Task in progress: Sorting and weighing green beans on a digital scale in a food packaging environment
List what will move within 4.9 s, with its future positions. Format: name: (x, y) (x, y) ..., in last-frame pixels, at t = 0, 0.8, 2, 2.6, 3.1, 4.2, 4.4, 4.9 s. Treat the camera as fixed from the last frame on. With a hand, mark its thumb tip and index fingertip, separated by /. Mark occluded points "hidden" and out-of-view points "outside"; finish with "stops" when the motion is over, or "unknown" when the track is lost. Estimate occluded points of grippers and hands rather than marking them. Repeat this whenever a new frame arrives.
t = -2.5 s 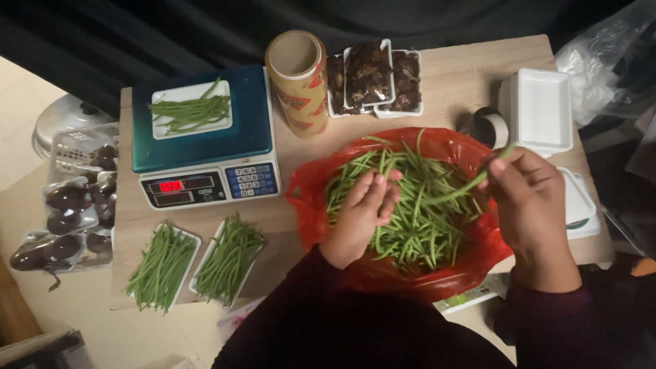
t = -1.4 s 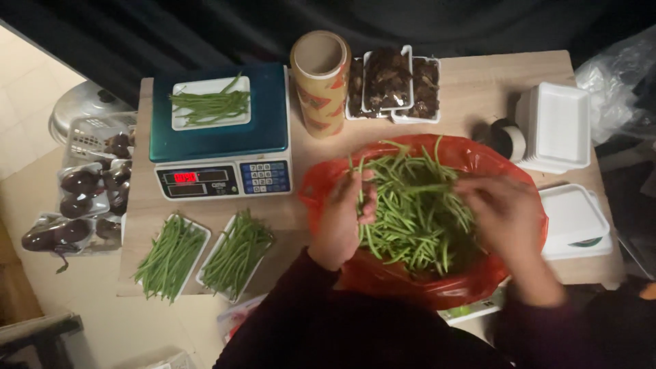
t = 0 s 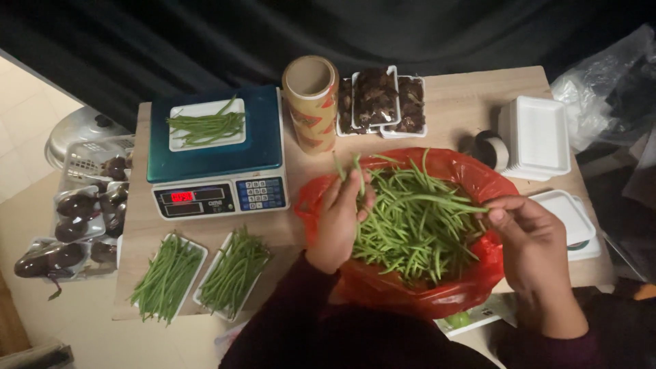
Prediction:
bunch of green beans: (355, 182) (325, 231) (305, 214) (346, 230) (384, 257) (358, 248) (353, 233) (316, 227)
left hand: (354, 172)/(369, 181) (328, 190)/(337, 191) (297, 178)/(312, 182) (358, 203)/(367, 204) (391, 207)/(385, 209) (381, 205)/(388, 217) (378, 210)/(374, 223) (333, 202)/(341, 215)
right hand: (490, 214)/(491, 209) (404, 235)/(400, 229) (391, 234)/(400, 216) (414, 207)/(408, 206) (422, 279)/(399, 267) (404, 225)/(396, 226) (411, 214)/(396, 216) (386, 207)/(384, 196)

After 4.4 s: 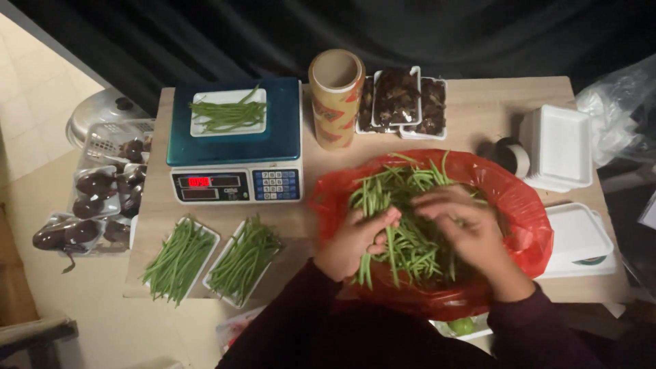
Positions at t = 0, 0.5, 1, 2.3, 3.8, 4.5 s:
bunch of green beans: (373, 228) (337, 219) (357, 220) (319, 226) (346, 227) (380, 217)
left hand: (400, 207)/(394, 219) (355, 195)/(362, 209) (380, 197)/(386, 212) (327, 195)/(327, 207) (357, 202)/(361, 202) (399, 193)/(402, 181)
right hand: (434, 213)/(420, 214) (405, 205)/(403, 194) (440, 185)/(443, 168) (397, 206)/(398, 200) (447, 214)/(449, 209) (424, 235)/(424, 232)

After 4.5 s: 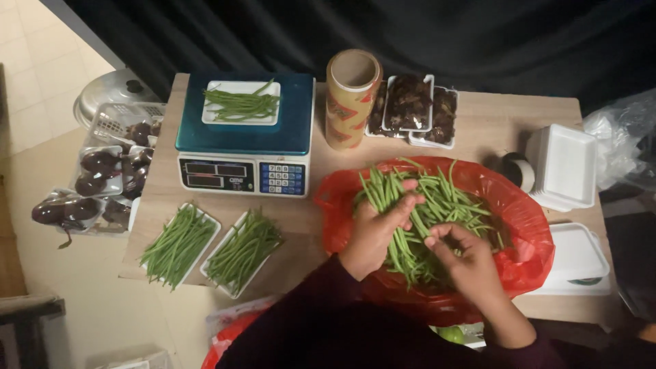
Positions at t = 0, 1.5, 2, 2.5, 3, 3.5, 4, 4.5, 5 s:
bunch of green beans: (391, 217) (374, 240) (339, 223) (369, 219) (357, 228) (325, 233) (340, 234) (367, 234) (337, 225)
left hand: (411, 195)/(414, 184) (382, 210)/(390, 203) (340, 193)/(351, 201) (377, 194)/(377, 183) (370, 210)/(365, 195) (328, 204)/(331, 205) (348, 209)/(348, 207) (367, 191)/(374, 192) (336, 190)/(342, 192)
right hand: (430, 240)/(430, 237) (426, 253)/(428, 250) (409, 224)/(411, 216) (402, 232)/(398, 231) (375, 235)/(377, 229) (405, 192)/(402, 188) (434, 155)/(434, 156) (400, 222)/(402, 213) (415, 210)/(416, 205)

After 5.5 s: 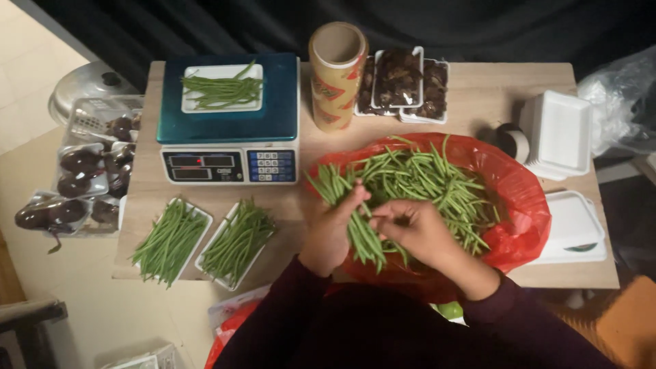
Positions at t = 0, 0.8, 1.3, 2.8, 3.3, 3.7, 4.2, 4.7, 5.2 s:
bunch of green beans: (351, 215) (344, 228) (376, 224) (218, 82) (222, 86) stops
red plastic bag of green beans: (430, 215) (430, 215) (430, 215) (430, 215) (430, 215) (430, 215) (430, 215) (413, 199) (428, 206)
left hand: (361, 191)/(351, 184) (351, 202)/(353, 202) (386, 197)/(389, 198) (223, 115)/(165, 77) (222, 107)/(168, 86) (203, 108)/(146, 85) (271, 203)/(274, 197) (382, 266)/(378, 266) (390, 286)/(402, 271)
right hand: (379, 223)/(374, 213) (450, 212)/(452, 209) (475, 202)/(465, 200) (223, 75)/(227, 62) (220, 71)/(220, 72) (217, 52)/(221, 53) (323, 105)/(321, 101) (475, 249)/(469, 245) (420, 244)/(396, 224)

